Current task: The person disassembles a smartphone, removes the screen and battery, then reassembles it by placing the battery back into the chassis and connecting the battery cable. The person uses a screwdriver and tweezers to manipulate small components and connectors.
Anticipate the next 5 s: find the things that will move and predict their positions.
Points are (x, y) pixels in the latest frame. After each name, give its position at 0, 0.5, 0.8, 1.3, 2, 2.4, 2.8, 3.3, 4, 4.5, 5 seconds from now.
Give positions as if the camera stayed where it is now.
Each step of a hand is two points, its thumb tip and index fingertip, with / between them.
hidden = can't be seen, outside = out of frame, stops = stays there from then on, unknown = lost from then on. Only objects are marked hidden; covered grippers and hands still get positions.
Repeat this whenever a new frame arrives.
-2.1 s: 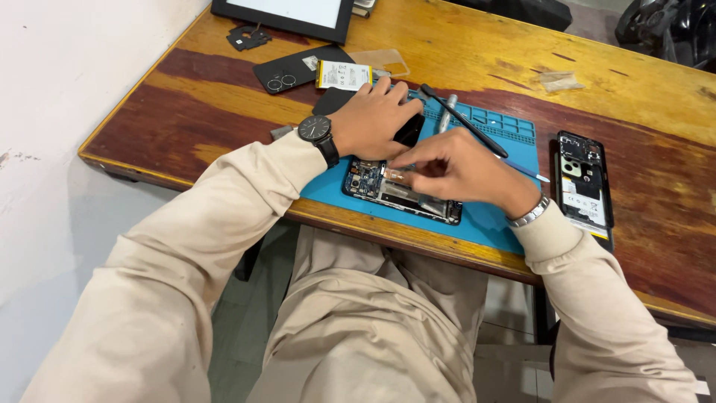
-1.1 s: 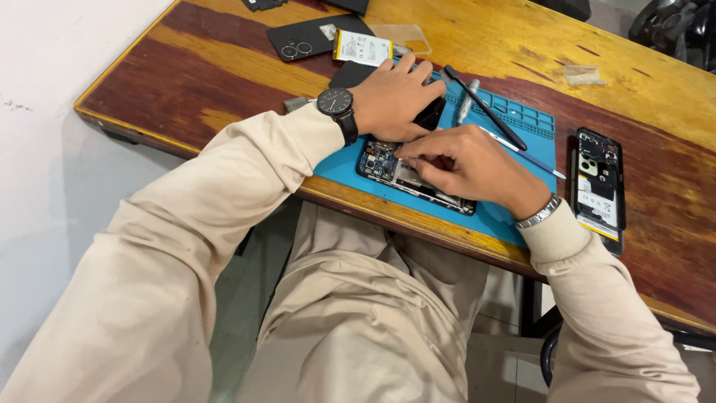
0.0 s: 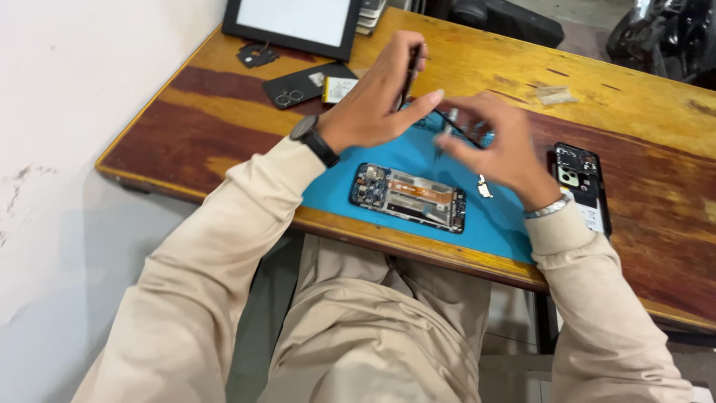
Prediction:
black phone screen panel: (409, 76) (445, 69) (506, 86) (470, 90) (449, 106) (446, 130) (464, 136) (474, 115) (460, 128) (456, 130) (434, 166)
left hand: (438, 100)/(424, 53) (426, 77)/(412, 41) (427, 182)/(431, 127) (386, 229)/(390, 169) (379, 219)/(384, 190) (380, 224)/(382, 190) (430, 248)/(437, 188) (452, 246)/(454, 190) (445, 231)/(441, 172) (392, 232)/(381, 187) (381, 222)/(379, 184)
right hand: (441, 142)/(443, 106) (484, 96)/(485, 90) (545, 76)/(544, 91) (465, 136)/(473, 117) (451, 152)/(458, 124) (464, 179)/(454, 154) (479, 182)/(475, 153) (479, 156)/(484, 131) (467, 167)/(473, 140) (466, 170)/(473, 142) (454, 205)/(448, 166)

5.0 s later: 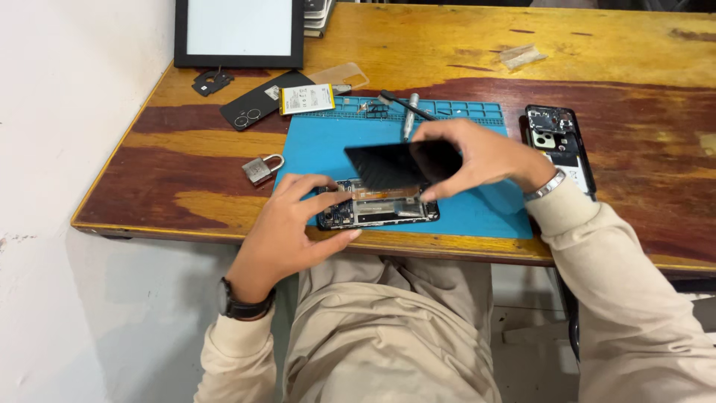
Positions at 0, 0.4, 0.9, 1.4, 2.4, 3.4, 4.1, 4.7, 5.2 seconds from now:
black phone screen panel: (401, 165) (398, 151) (419, 68) (405, 76) (442, 88) (374, 158) (372, 156) (387, 162) (385, 161)
phone chassis with orange ribbon cable: (377, 205) (344, 170) (373, 144) (388, 137) (346, 159) (335, 166) (361, 172) stops
left hand: (352, 232)/(345, 195) (340, 176)/(331, 170) (339, 131)/(333, 115) (403, 159)/(336, 95) (315, 157)/(321, 119) (327, 169)/(299, 140) (370, 181)/(330, 136) (353, 176)/(313, 131) (356, 177)/(317, 130)
right hand: (427, 200)/(416, 161) (420, 187)/(411, 139) (420, 136)/(426, 108) (415, 134)/(409, 123) (458, 106)/(413, 114) (402, 186)/(395, 165) (401, 181)/(394, 160) (402, 189)/(399, 159) (405, 189)/(399, 163)

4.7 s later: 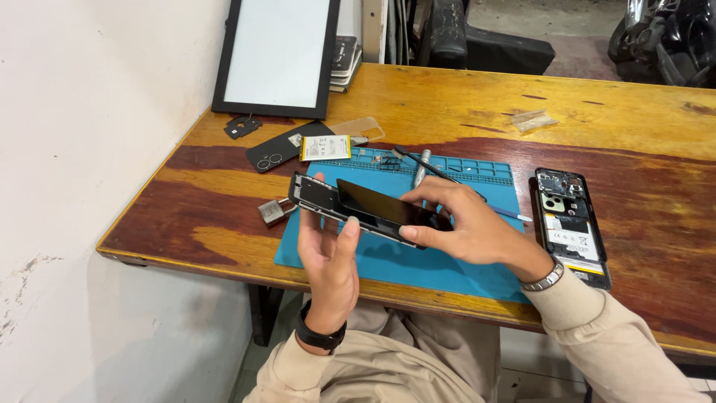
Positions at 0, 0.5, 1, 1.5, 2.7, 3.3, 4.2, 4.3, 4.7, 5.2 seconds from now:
black phone screen panel: (390, 208) (388, 208) (396, 209) (372, 207) (382, 211) stops
phone chassis with orange ribbon cable: (357, 213) (361, 216) (358, 213) (361, 216) (381, 233) stops
left hand: (355, 222)/(321, 176) (357, 223)/(325, 175) (357, 223)/(322, 177) (359, 223)/(322, 177) (390, 243)/(367, 190) (391, 246)/(361, 182) stops
right hand: (403, 236)/(403, 205) (406, 236)/(402, 209) (411, 234)/(407, 204) (413, 222)/(395, 198) (405, 248)/(395, 206) (402, 252)/(392, 210) stops

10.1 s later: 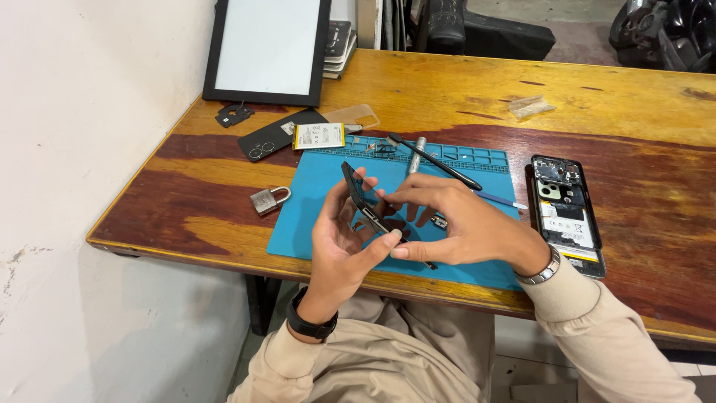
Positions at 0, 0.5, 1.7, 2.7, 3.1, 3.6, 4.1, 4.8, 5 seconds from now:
phone chassis with orange ribbon cable: (378, 222) (378, 222) (379, 222) (379, 221) (379, 222) (380, 219) (381, 212) (380, 209) (379, 205)

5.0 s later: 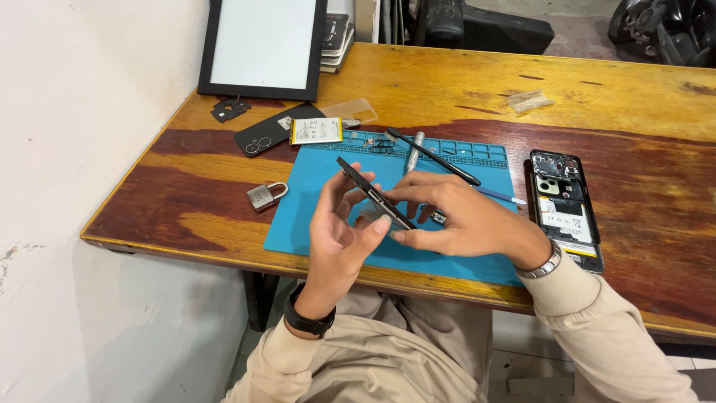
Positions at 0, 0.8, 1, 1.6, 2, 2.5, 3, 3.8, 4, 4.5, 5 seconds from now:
phone chassis with orange ribbon cable: (377, 201) (391, 186) (392, 186) (393, 178) (394, 175) (394, 172) (393, 171) (394, 171) (392, 174) (385, 180) (382, 182)
right hand: (403, 241)/(384, 197) (402, 204)/(410, 208) (403, 202)/(410, 204) (405, 188)/(407, 177) (405, 186)/(414, 179) (405, 184)/(422, 180) (402, 192)/(410, 159) (397, 225)/(405, 152) (398, 228)/(403, 155) (398, 236)/(397, 147) (398, 237)/(394, 147)

